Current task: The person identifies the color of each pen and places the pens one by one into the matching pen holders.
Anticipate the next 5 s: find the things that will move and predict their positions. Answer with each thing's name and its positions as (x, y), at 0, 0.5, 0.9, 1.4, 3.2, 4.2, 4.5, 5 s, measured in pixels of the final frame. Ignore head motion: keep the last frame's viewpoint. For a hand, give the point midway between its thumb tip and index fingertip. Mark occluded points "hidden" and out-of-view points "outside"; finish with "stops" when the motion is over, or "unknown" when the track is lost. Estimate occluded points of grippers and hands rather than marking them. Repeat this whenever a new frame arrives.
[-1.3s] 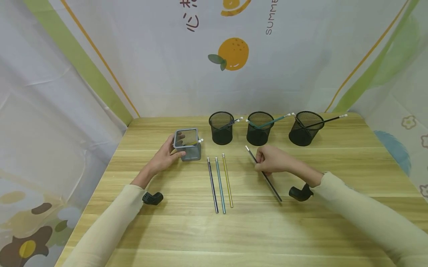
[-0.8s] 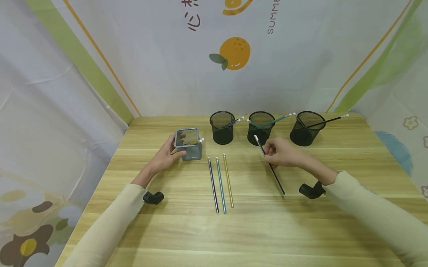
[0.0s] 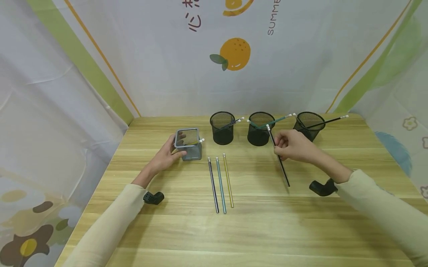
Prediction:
black pencil with white eraser: (279, 155) (284, 151) (289, 147) (301, 136) (326, 110) (307, 128) stops
right hand: (274, 149) (281, 145) (285, 141) (298, 129) (329, 108) (314, 121) (313, 118) (313, 113)

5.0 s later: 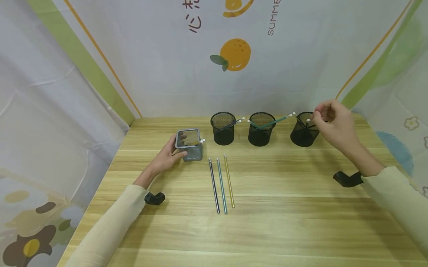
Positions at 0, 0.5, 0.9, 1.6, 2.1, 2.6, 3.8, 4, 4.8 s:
right hand: (314, 113) (311, 113) (298, 118) (281, 130) (268, 139) (258, 148) (229, 170) (226, 170) (228, 173)

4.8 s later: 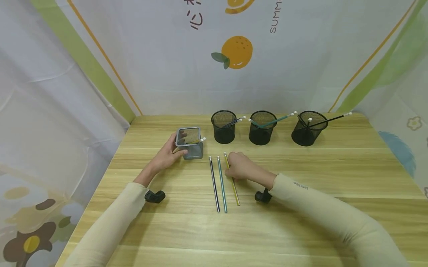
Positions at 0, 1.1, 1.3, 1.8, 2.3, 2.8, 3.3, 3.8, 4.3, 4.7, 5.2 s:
yellow pencil with white eraser: (232, 179) (237, 174) (238, 170) (236, 151) (232, 136) (231, 121) (227, 114) (215, 123) (202, 133) (194, 141) (194, 141)
right hand: (228, 172) (229, 166) (231, 161) (232, 145) (231, 131) (229, 118) (227, 111) (215, 119) (203, 130) (200, 136) (206, 130)

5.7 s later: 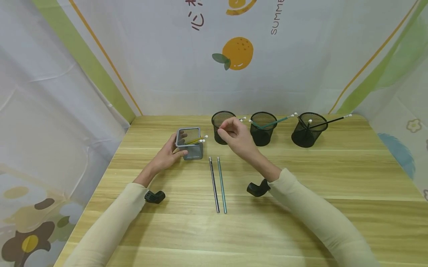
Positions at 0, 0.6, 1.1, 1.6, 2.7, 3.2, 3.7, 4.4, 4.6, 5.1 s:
teal pencil with white eraser: (222, 185) (222, 185) (222, 185) (222, 185) (222, 185) (222, 185) (224, 184) (228, 188) (230, 188) (231, 181)
right hand: (217, 130) (222, 135) (226, 141) (232, 146) (220, 167) (219, 174) (220, 174) (221, 179) (221, 178) (222, 168)

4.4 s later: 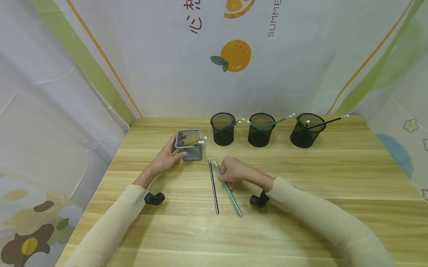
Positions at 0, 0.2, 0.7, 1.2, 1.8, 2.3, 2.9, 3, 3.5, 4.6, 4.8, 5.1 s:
teal pencil with white eraser: (227, 188) (229, 189) (229, 182) (232, 166) (233, 159) (237, 153) (240, 147) (241, 146) (245, 140) (259, 126) (263, 122) (270, 118)
right hand: (220, 180) (220, 179) (221, 169) (225, 155) (228, 148) (232, 142) (237, 136) (238, 134) (242, 130) (260, 118) (264, 115) (271, 111)

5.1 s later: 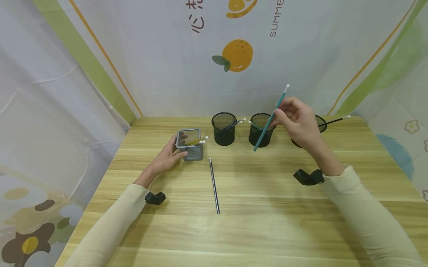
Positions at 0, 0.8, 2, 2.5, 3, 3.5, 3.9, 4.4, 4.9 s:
teal pencil with white eraser: (272, 118) (288, 103) (265, 128) stops
right hand: (273, 111) (290, 96) (268, 126) (266, 133) (263, 140) (257, 148) (248, 153) (235, 161) (224, 166)

